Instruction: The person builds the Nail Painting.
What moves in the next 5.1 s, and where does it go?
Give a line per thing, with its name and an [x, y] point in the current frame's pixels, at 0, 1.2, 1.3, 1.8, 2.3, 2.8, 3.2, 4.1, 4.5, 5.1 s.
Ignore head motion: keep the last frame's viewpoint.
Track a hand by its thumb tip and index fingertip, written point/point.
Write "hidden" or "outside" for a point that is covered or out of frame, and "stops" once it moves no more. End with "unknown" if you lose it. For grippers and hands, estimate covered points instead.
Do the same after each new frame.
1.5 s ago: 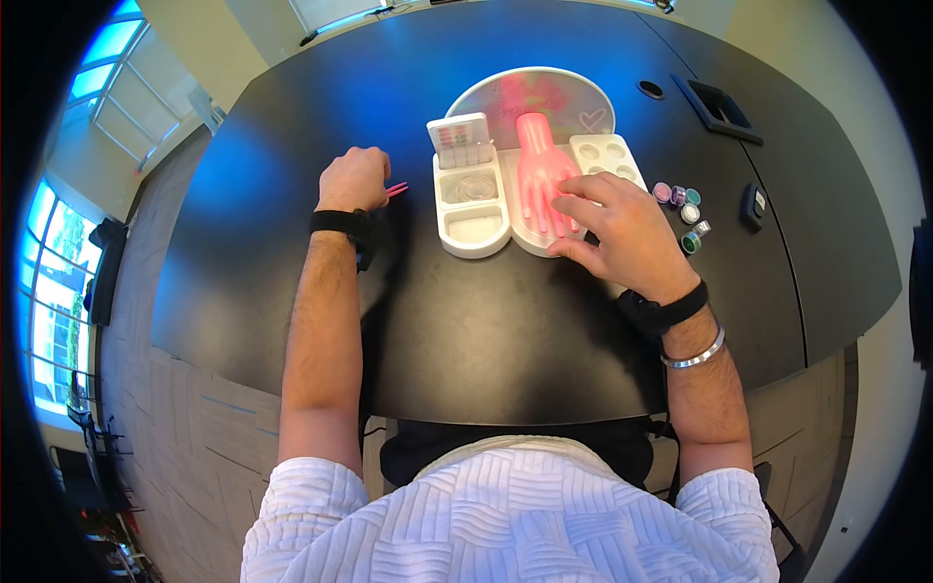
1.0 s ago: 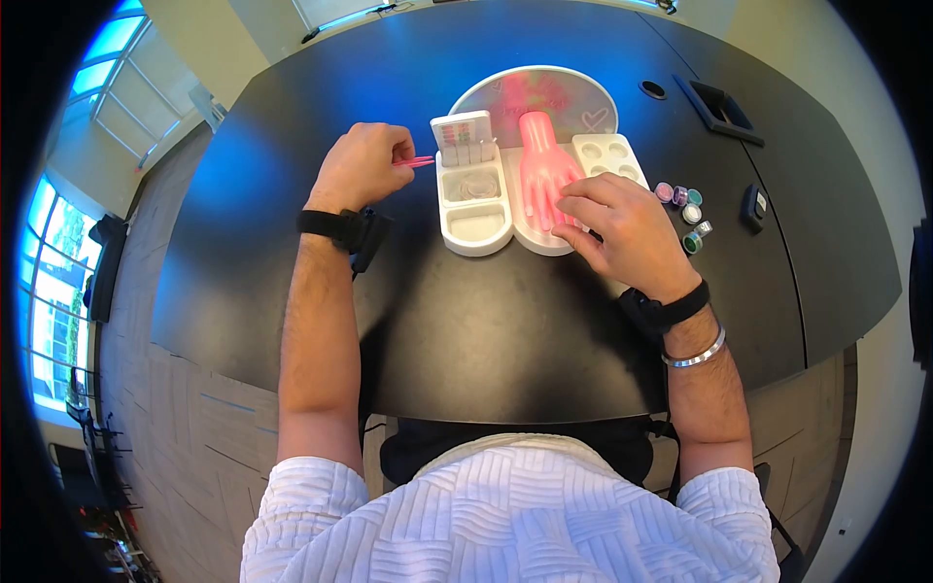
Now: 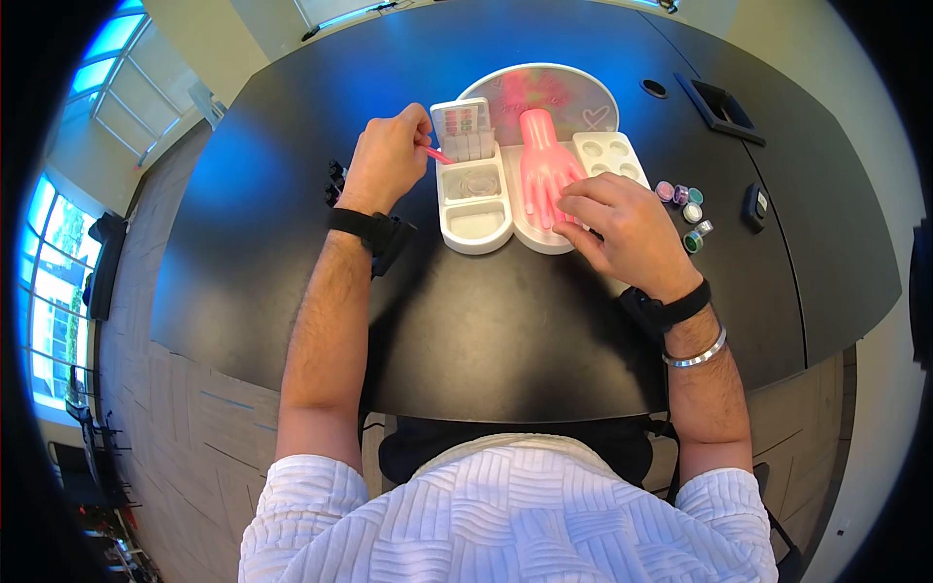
light pink nail polish bottle: hidden hidden hidden [333, 203] [330, 186] [423, 171] [464, 212] stops
bright pink nail polish bottle: hidden [342, 215] [342, 215] [342, 215] [342, 215] [342, 215] hidden hidden [338, 214] [433, 188]
left hand: [415, 140]/[419, 128] [350, 167]/[338, 139] [343, 173]/[330, 145] [336, 195]/[319, 180] [318, 176]/[312, 166] [423, 162]/[423, 150] [457, 197]/[453, 186] [376, 185]/[366, 166] [329, 200]/[319, 189] [417, 183]/[411, 165]
right hand: [565, 222]/[569, 207] [564, 230]/[572, 217] [564, 230]/[574, 218] [563, 227]/[575, 219] stops

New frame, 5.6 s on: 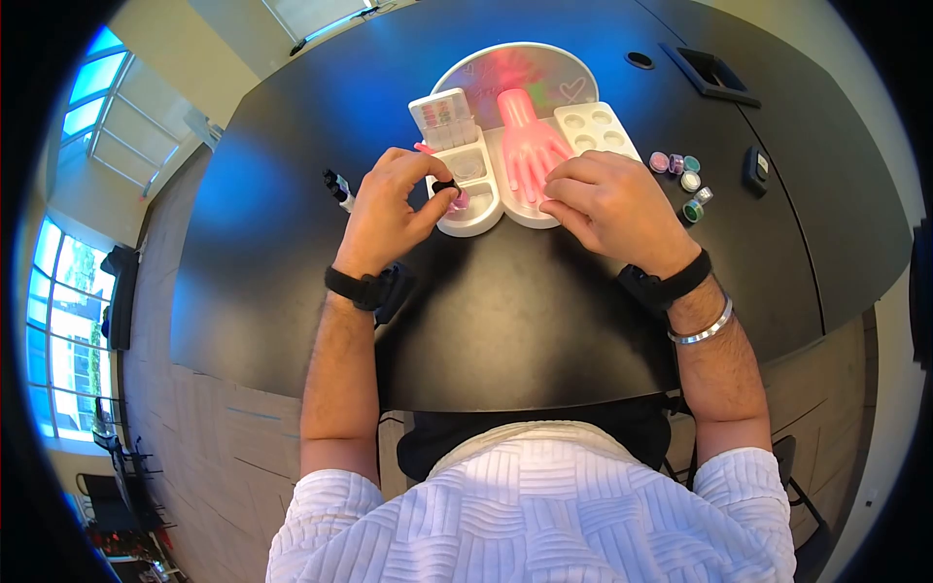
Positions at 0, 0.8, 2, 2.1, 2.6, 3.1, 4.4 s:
purple nail polish bottle: hidden hidden [330, 198] [317, 183] [454, 184] [477, 195] [472, 197]
left hand: [450, 187]/[442, 173] [450, 189]/[444, 174] [319, 180]/[314, 176] [311, 168]/[305, 165] [429, 168]/[434, 159] [451, 184]/[478, 174] [475, 192]/[476, 175]

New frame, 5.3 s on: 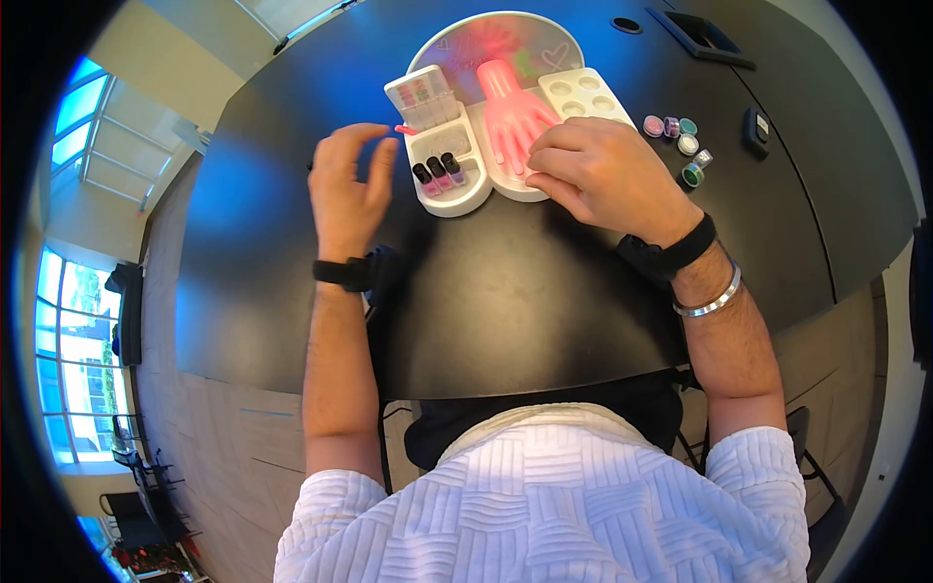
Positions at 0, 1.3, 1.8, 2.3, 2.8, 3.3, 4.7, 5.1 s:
clear nail polish bottle: hidden [336, 184] [437, 189] [440, 183] stops
teal nail polish bottle: [322, 172] [322, 172] [322, 172] [322, 172] [322, 172] [322, 172] [469, 172] [467, 170]
left hand: [390, 137]/[379, 126] [335, 160]/[322, 168] [442, 175]/[423, 167] [455, 181]/[435, 174] [452, 181]/[435, 175] [312, 156]/[305, 145] [457, 160]/[451, 156] [457, 156]/[455, 149]

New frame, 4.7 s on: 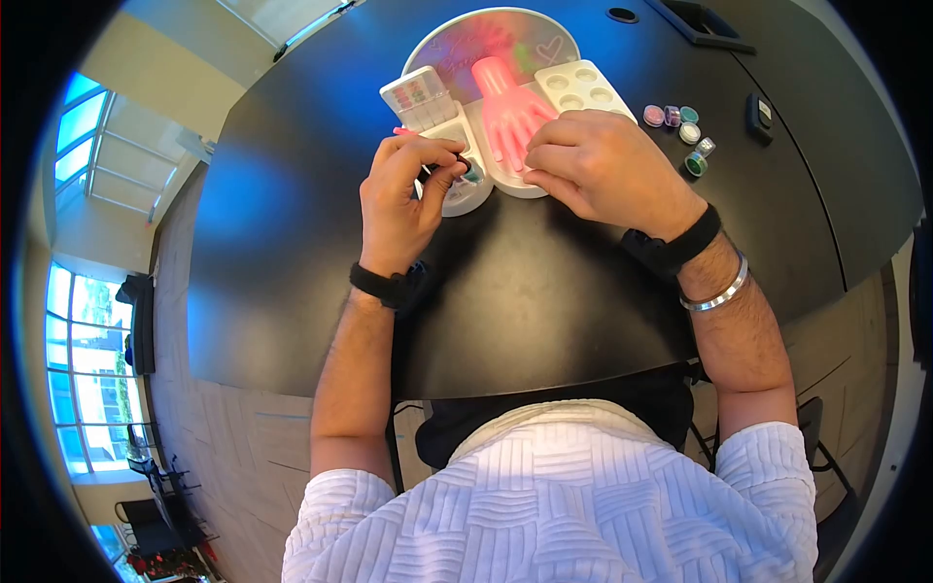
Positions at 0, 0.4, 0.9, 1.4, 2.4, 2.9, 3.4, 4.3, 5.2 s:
purple glitter jar: [672, 115] [672, 115] [672, 115] [669, 105] [665, 90] [596, 70] [560, 73] [552, 82] [556, 81]
left hand: [455, 160]/[448, 156] [455, 155]/[452, 148] [462, 156]/[462, 144] [355, 136]/[361, 133] [412, 146]/[403, 140] [391, 142]/[382, 138] [386, 144]/[378, 139] stops
right hand: [534, 176]/[549, 164] [534, 174]/[550, 164] [535, 173]/[544, 162] [572, 126]/[578, 113] [660, 91]/[659, 77] [597, 74]/[588, 49] [558, 77]/[554, 62] [575, 79]/[548, 76] [678, 102]/[680, 84]

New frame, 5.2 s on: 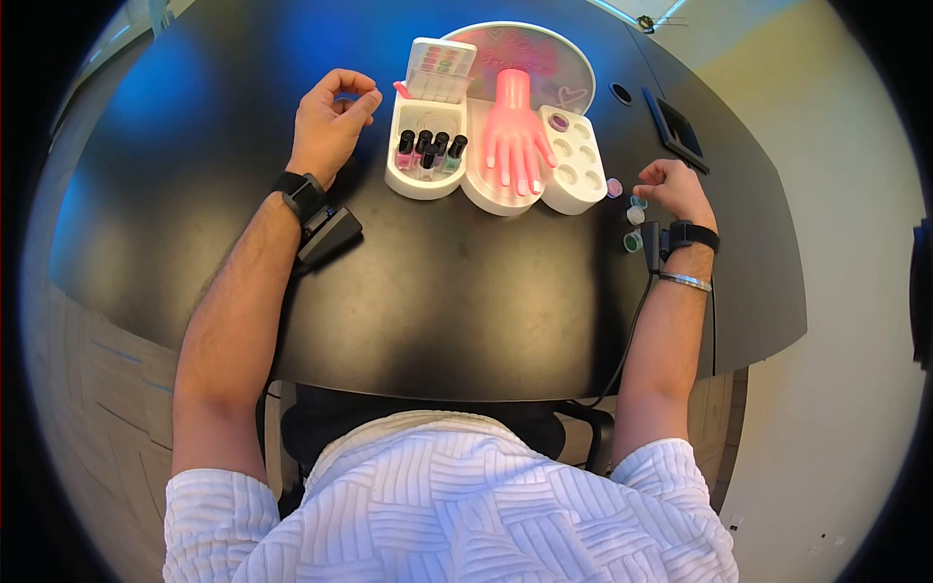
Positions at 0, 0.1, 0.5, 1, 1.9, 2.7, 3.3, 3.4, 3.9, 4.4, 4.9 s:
silver glitter jar: hidden hidden [644, 231] [643, 230] [585, 174] [568, 169] stops
white glitter jar: [636, 214] [636, 214] [636, 214] [636, 214] [636, 214] [636, 214] [636, 214] [636, 214] [632, 213] [595, 176] [594, 180]
right hand: [638, 187]/[647, 174] [640, 195]/[649, 183] [645, 209]/[654, 204] [643, 230]/[649, 222] [582, 183]/[586, 157] [573, 178]/[579, 166] [614, 176]/[617, 167] [630, 180]/[636, 175] [629, 207]/[640, 197] [595, 178]/[601, 164] [592, 177]/[599, 168]

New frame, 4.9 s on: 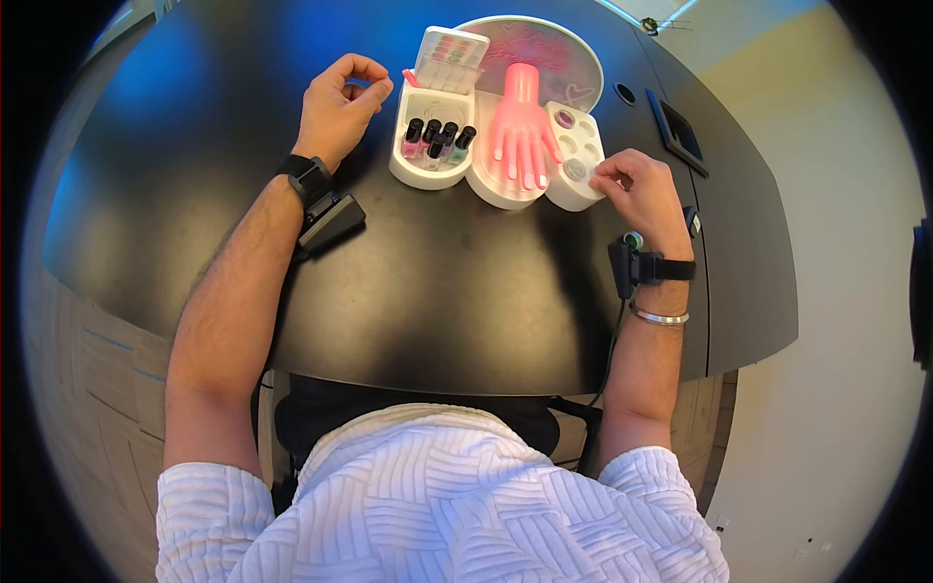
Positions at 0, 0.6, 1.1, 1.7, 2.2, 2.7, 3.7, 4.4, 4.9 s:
green glitter jar: [633, 239] [633, 200] [632, 170] [592, 150] [571, 141] stops
teal glitter jar: [636, 200] [636, 200] [636, 200] [636, 200] [636, 200] [636, 200] [636, 200] [634, 197] [630, 163]
right hand: [597, 175]/[603, 167] [621, 243]/[636, 214] [627, 173]/[635, 160] [594, 156]/[595, 140] [595, 158]/[577, 141] [590, 165]/[568, 135] [644, 200]/[641, 179] [635, 199]/[637, 179] [629, 169]/[634, 153]

